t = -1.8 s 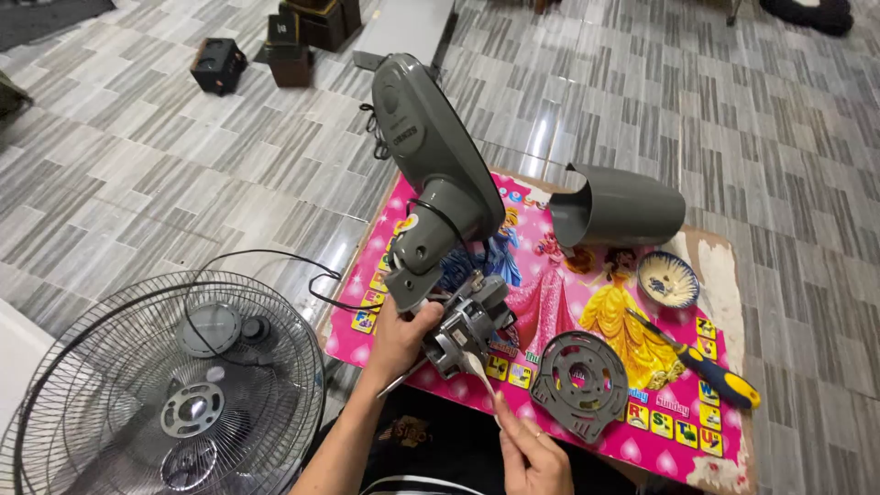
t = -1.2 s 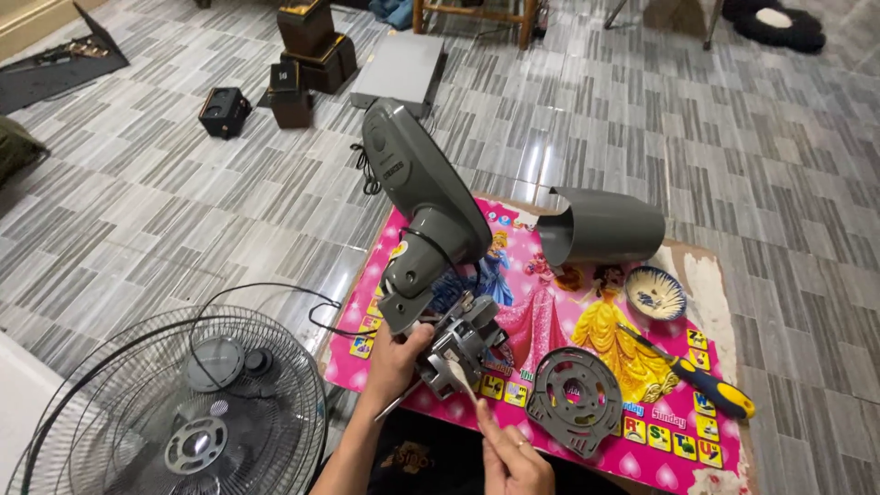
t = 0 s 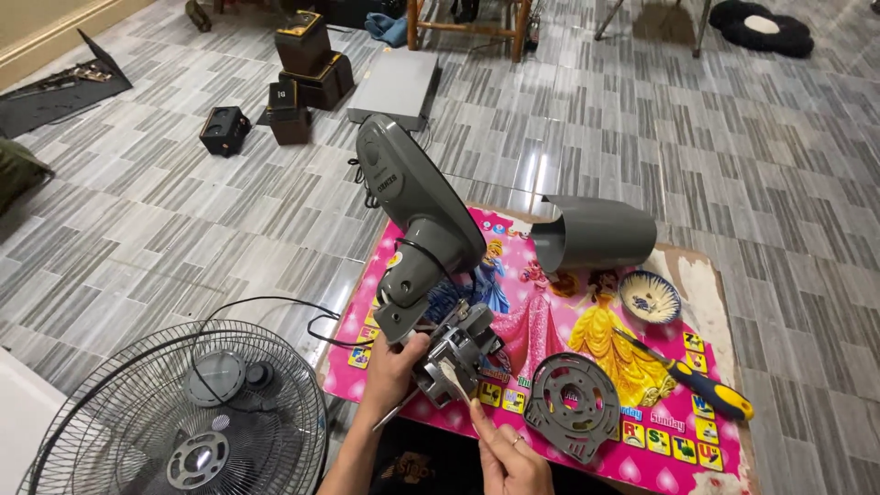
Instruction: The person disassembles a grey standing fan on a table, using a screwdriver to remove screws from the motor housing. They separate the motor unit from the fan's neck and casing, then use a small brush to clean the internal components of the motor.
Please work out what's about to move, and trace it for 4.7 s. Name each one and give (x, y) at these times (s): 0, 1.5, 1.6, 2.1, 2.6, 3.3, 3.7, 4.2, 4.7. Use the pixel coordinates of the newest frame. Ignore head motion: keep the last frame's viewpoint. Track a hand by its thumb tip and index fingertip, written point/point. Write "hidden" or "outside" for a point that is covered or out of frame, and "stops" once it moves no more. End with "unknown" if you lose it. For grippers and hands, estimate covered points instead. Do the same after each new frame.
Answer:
grey fan body with motor: (429, 254) (483, 229) (483, 233) (477, 226) (484, 233) (487, 234) (486, 238) (482, 234) (477, 236)
pink and white toothbrush: (463, 393) (525, 381) (505, 394) (498, 390) (505, 389) (498, 354) (499, 351) (494, 342) (494, 351)
left hand: (422, 341)/(426, 331) (450, 362)/(451, 308) (448, 361)/(451, 311) (447, 364)/(448, 297) (456, 379)/(459, 301) (454, 377)/(458, 307) (453, 378)/(459, 310) (454, 377)/(460, 307) (454, 378)/(455, 303)
right hand: (484, 443)/(474, 407) (546, 443)/(535, 395) (530, 450)/(519, 403) (528, 441)/(506, 397) (515, 441)/(508, 393) (529, 406)/(506, 357) (522, 402)/(502, 353) (520, 388)/(501, 348) (515, 393)/(497, 347)

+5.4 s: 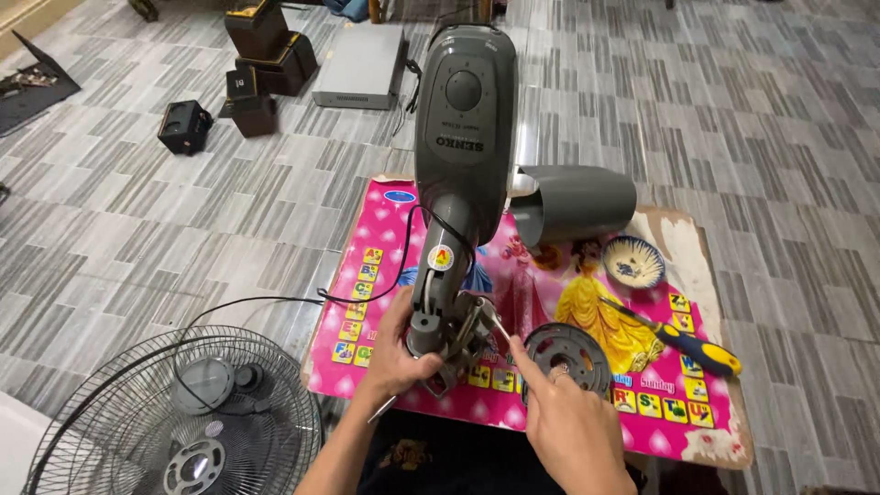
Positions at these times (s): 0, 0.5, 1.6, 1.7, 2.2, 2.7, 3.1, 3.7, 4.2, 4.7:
grey fan body with motor: (452, 213) (461, 216) (466, 217) (466, 216) (461, 216) (455, 210) (462, 216) (475, 223) (468, 216) (405, 239)
pink and white toothbrush: (505, 334) (522, 324) (520, 321) (506, 314) (501, 310) (517, 312) (497, 302) (527, 321) (595, 285) (490, 378)
round grey perforated motor cover plate: (567, 364) (567, 364) (551, 382) (555, 379) (568, 362) stops
left hand: (442, 359)/(441, 289) (441, 362)/(444, 291) (444, 364)/(446, 293) (442, 362)/(447, 293) (447, 366)/(446, 303) (443, 365)/(443, 298) (437, 356)/(440, 289) (444, 373)/(447, 305) (438, 363)/(439, 284) (493, 387)/(447, 312)
right hand: (536, 395)/(516, 339) (576, 361)/(537, 335) (569, 362)/(537, 330) (548, 354)/(520, 324) (546, 346)/(518, 325) (563, 341)/(532, 322) (538, 332)/(509, 314) (577, 330)/(547, 324) (648, 324)/(621, 292) (444, 435)/(498, 364)

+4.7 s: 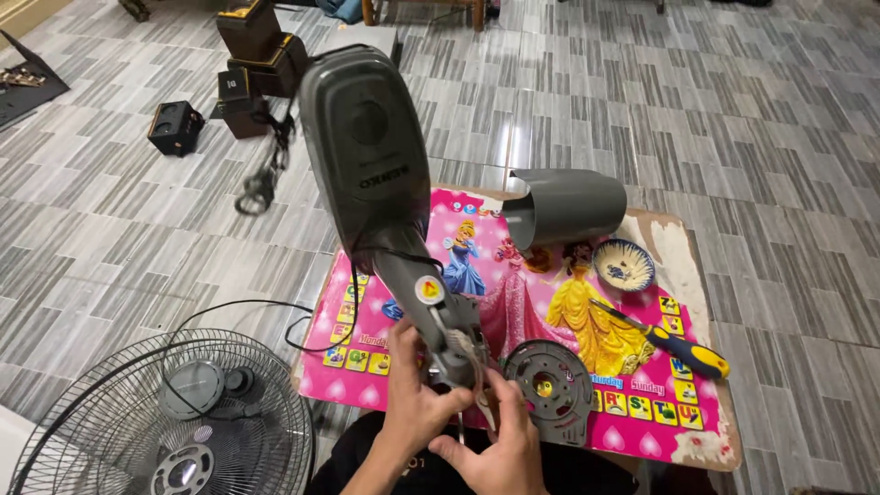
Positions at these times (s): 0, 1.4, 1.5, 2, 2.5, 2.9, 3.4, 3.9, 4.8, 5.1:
grey fan body with motor: (393, 245) (397, 307) (399, 311) (400, 327) (388, 318) (390, 297) (393, 276) (405, 235) (421, 235) (428, 227)
pink and white toothbrush: (478, 385) (553, 336) (557, 335) (554, 405) (504, 400) (483, 382) (482, 376) (493, 373) (503, 371) (510, 341)
left hand: (481, 395)/(435, 319) (434, 358)/(423, 345) (435, 362)/(428, 347) (469, 362)/(464, 335) (458, 347)/(467, 325) (453, 326)/(461, 314) (467, 302)/(469, 300) (453, 271)/(455, 283) (459, 274)/(461, 297) (464, 269)/(463, 295)
right hand: (431, 443)/(486, 371) (540, 365)/(538, 336) (538, 355)/(538, 311) (564, 455)/(556, 415) (538, 459)/(511, 411) (503, 441)/(488, 395) (503, 434)/(488, 391) (509, 432)/(495, 390) (524, 439)/(509, 387) (530, 399)/(517, 353)

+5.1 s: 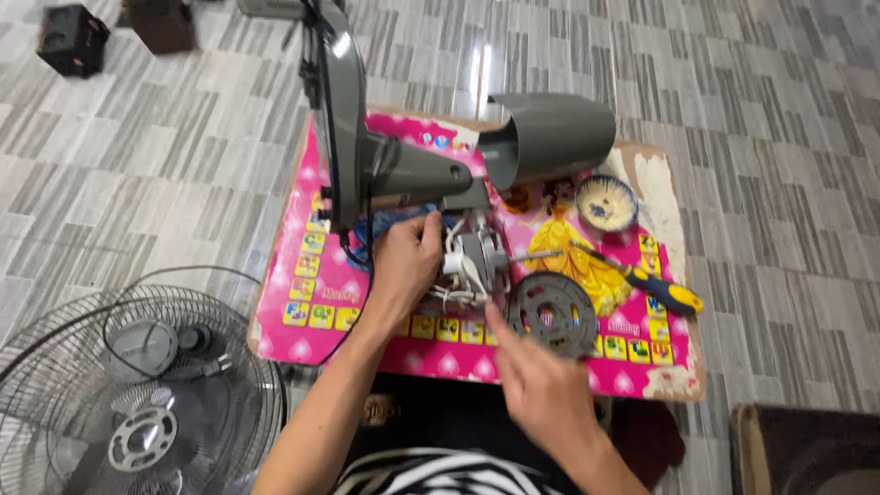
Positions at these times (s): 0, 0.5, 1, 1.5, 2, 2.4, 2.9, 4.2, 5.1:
grey fan body with motor: (392, 172) (438, 174) (445, 179) (446, 181) (446, 181) (445, 175) (446, 177) stops
pink and white toothbrush: (485, 296) (500, 283) (488, 294) (477, 315) (453, 330) (456, 319) (457, 344) (472, 350) (468, 347)
left hand: (435, 219)/(433, 247) (450, 229)/(443, 254) (449, 232)/(432, 257) (453, 234)/(441, 257) (453, 229)/(435, 256) stops
right hand: (506, 353)/(493, 307) (537, 324)/(509, 297) (534, 340)/(497, 304) (518, 353)/(489, 328) (519, 373)/(470, 343) (509, 362)/(469, 325) (513, 367)/(469, 345) (530, 383)/(485, 355) (523, 376)/(485, 351)

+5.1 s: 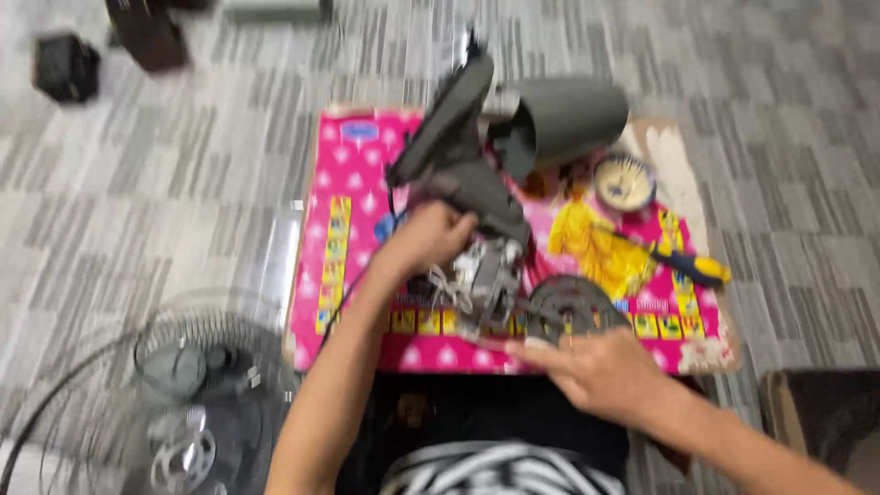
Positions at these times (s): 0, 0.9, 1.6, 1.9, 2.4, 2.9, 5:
grey fan body with motor: (462, 176) (463, 185) (468, 194) (466, 188) stops

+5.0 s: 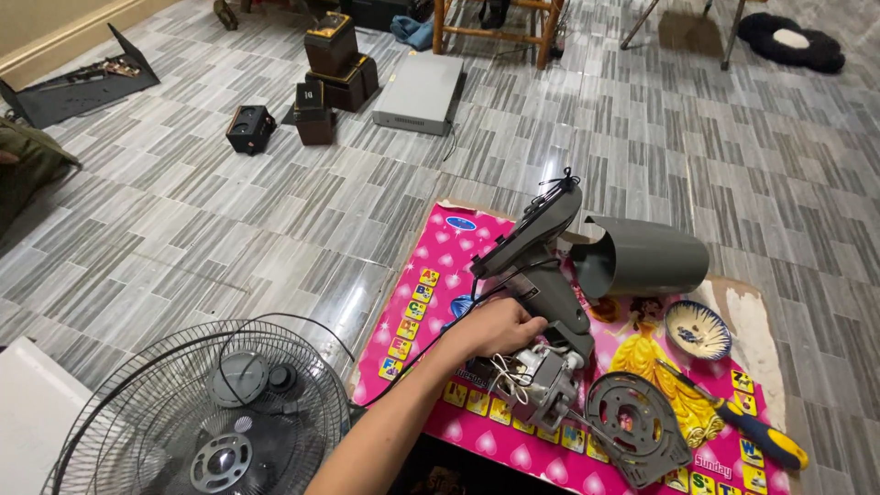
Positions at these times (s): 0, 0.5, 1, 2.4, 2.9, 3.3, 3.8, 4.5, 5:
pink and white toothbrush: hidden hidden outside (538, 453) (537, 467) (552, 452) (563, 454) (541, 424) (524, 442)
left hand: (539, 328)/(527, 349) (542, 328)/(531, 349) (544, 325)/(520, 348) (542, 329)/(516, 353) (542, 327)/(523, 352) (521, 422)/(533, 337) (535, 346)/(526, 341) stops

